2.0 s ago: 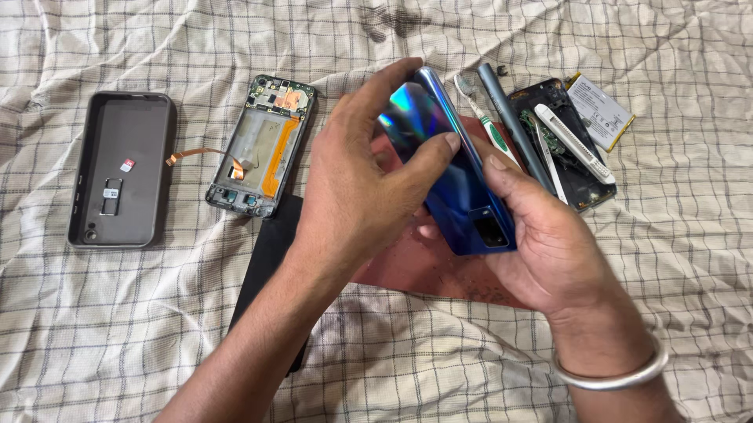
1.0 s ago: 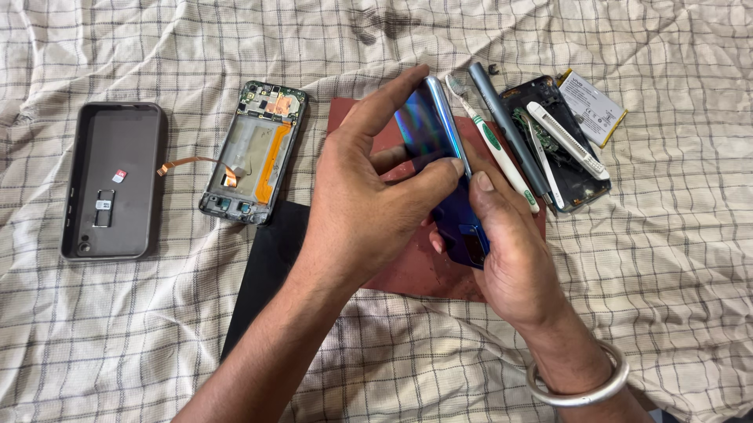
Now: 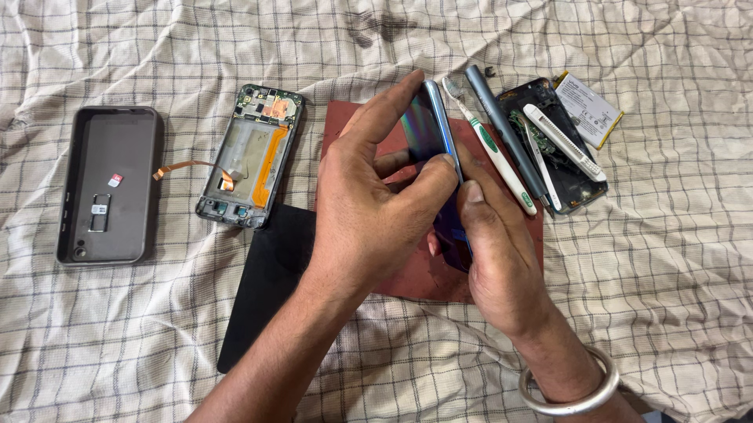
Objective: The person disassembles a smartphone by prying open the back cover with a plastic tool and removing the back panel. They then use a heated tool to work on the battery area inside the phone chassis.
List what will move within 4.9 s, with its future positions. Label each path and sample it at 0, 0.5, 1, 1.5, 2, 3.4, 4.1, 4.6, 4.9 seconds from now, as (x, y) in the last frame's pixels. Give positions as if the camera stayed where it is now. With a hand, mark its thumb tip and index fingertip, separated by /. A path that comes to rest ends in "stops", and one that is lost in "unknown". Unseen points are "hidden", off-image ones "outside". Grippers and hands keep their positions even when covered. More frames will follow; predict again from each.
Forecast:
left hand: (434, 162)/(409, 76) (423, 144)/(414, 73) (426, 159)/(420, 79) (430, 182)/(427, 85) (430, 177)/(423, 76) (403, 106)/(418, 94) (415, 102)/(415, 93) (395, 105)/(400, 95) (468, 143)/(413, 86)
right hand: (476, 188)/(442, 142) (469, 195)/(435, 148) (470, 190)/(437, 145) (472, 191)/(428, 147) (472, 195)/(436, 151) (448, 203)/(427, 136) (467, 198)/(439, 141) (460, 202)/(437, 141) (506, 181)/(444, 161)

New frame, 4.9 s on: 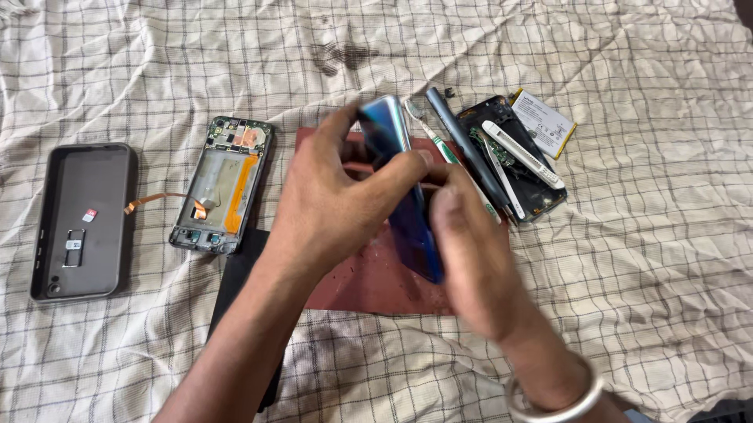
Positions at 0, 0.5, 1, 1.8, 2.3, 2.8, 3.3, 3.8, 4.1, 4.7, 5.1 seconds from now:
blue smartphone: (402, 188) (412, 159) (424, 170) (424, 173) (421, 177) (425, 175) (429, 175) (431, 176) (436, 179) (426, 170) (437, 171)
white plastic cutter: (522, 154) (526, 149) (623, 118) (576, 193) (543, 228) (581, 190) (590, 180) (609, 196) (614, 165) (623, 198) (632, 177)
left hand: (419, 158)/(372, 110) (431, 182)/(377, 85) (439, 203)/(400, 97) (443, 206)/(396, 100) (437, 201)/(393, 106) (444, 205)/(395, 100) (452, 204)/(400, 99) (455, 203)/(405, 96) (463, 213)/(413, 99) (454, 199)/(396, 79) (474, 210)/(415, 83)
right hand: (454, 191)/(403, 177) (531, 167)/(534, 143) (577, 126)/(572, 115) (536, 179)/(549, 178) (500, 192)/(522, 197) (539, 175)/(544, 179) (554, 168)/(555, 174) (547, 179)/(556, 179) (573, 165)/(570, 162) (537, 178)/(551, 179) (544, 173)/(563, 172)

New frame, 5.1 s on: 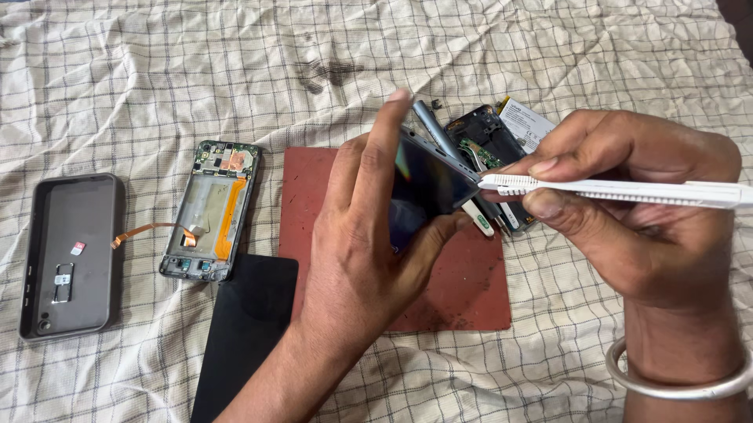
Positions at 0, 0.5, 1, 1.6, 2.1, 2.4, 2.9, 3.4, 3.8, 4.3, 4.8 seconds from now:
blue smartphone: (424, 190) (398, 177) (394, 190) (389, 194) (393, 192) (393, 171) (403, 166) (408, 168) (405, 179) (398, 177) (398, 179)
white plastic cutter: (616, 190) (601, 183) (586, 191) (591, 211) (592, 203) (590, 184) (618, 160) (601, 167) (570, 180) stops
left hand: (464, 226)/(396, 105) (451, 225)/(456, 178) (455, 238)/(436, 182) (448, 240)/(426, 184) (459, 237)/(458, 187) (437, 217)/(448, 166) (428, 204)/(455, 154) (423, 207)/(450, 148) (419, 202)/(445, 144) (418, 196)/(441, 145) (421, 188)/(435, 144)
right hand: (530, 188)/(549, 187) (519, 182)/(536, 179) (510, 188)/(523, 188) (507, 205)/(519, 196) (507, 207)/(527, 194) (509, 180)/(527, 180) (586, 183)/(620, 159) (537, 152)/(546, 128) (457, 188)/(463, 164) (459, 192)/(465, 169) (436, 187)/(451, 163)

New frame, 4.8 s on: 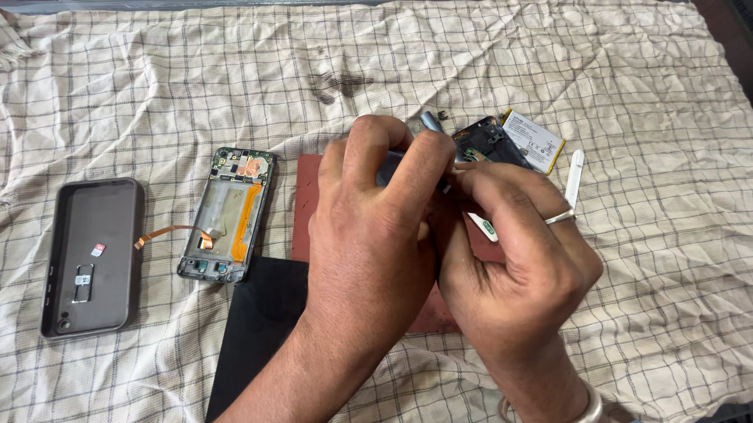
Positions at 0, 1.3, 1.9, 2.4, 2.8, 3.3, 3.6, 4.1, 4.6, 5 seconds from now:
blue smartphone: (409, 186) (405, 188) (387, 173) (362, 166) (361, 124) (357, 137) (360, 152) (404, 164) (405, 174) (402, 170)
black display panel: (259, 334) (259, 334) (259, 334) (260, 372) (385, 320) (312, 337) (309, 344) (318, 340) stops
phone chassis with orange flex cable: (227, 214) (227, 214) (227, 214) (227, 214) (299, 240) (241, 216) stops
left hand: (431, 195)/(446, 153) (431, 201)/(451, 156) (418, 186)/(413, 142) (401, 162)/(371, 109) (404, 111)/(363, 67) (400, 116)/(361, 72) (400, 137)/(368, 97) (440, 185)/(435, 133) (438, 194)/(441, 136) (437, 172)/(432, 138)
right hand: (446, 194)/(462, 171) (449, 192)/(464, 190) (450, 217)/(442, 203) (274, 330)/(274, 289) (363, 253)/(363, 235) (311, 259)/(317, 265) (308, 270)/(322, 254) (461, 199)/(451, 178) (453, 171)/(450, 155) (450, 160)/(445, 146)

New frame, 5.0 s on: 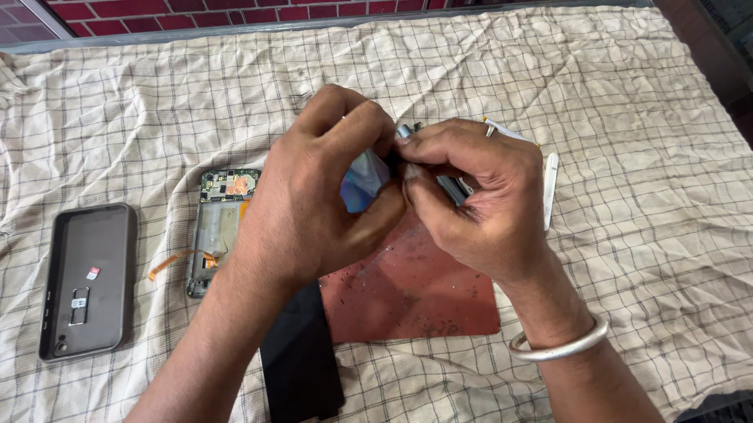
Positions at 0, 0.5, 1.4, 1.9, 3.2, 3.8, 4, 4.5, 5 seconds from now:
blue smartphone: (367, 179) (360, 176) (363, 175) (383, 169) (419, 195) (438, 198) (430, 214) (435, 210) (418, 208)
left hand: (399, 178)/(391, 147) (381, 191)/(377, 148) (372, 198)/(376, 128) (404, 190)/(335, 74) (428, 243)/(404, 130) (422, 256)/(388, 165) (466, 289)/(446, 204) (457, 184)/(358, 119) (425, 219)/(367, 107)
right hand: (412, 167)/(404, 153) (405, 154)/(394, 141) (397, 164)/(392, 131) (412, 152)/(395, 122) (430, 156)/(422, 148) (470, 168)/(472, 162) (443, 207)/(447, 187) (438, 224)/(472, 203) (467, 258)/(440, 182)

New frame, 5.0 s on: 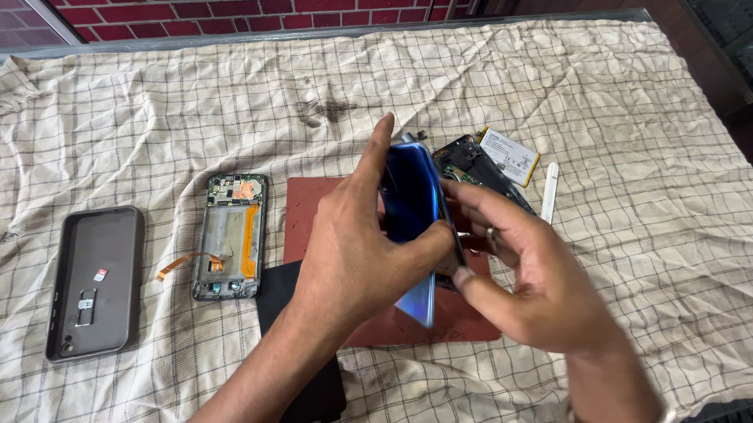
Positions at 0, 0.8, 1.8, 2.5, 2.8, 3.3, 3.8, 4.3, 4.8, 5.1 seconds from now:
blue smartphone: (421, 221) (423, 208) (447, 207) (447, 209) (452, 213) (445, 196) (430, 200) (441, 205) (438, 212) (440, 219)
left hand: (429, 232)/(372, 123) (444, 241)/(395, 105) (444, 252)/(421, 125) (448, 255)/(439, 151) (453, 256)/(455, 152) (447, 251)/(376, 159) (418, 222)/(376, 196) (475, 235)/(436, 197) (470, 232)/(429, 208) (469, 235)/(454, 195)
right hand: (470, 271)/(444, 197) (457, 199)/(445, 150) (467, 203)/(445, 139) (474, 192)/(455, 152) (474, 185)/(467, 161) (505, 168)/(499, 140) (502, 174)/(498, 148) (500, 184)/(494, 165) (484, 193)/(478, 167) (487, 188)/(477, 158)

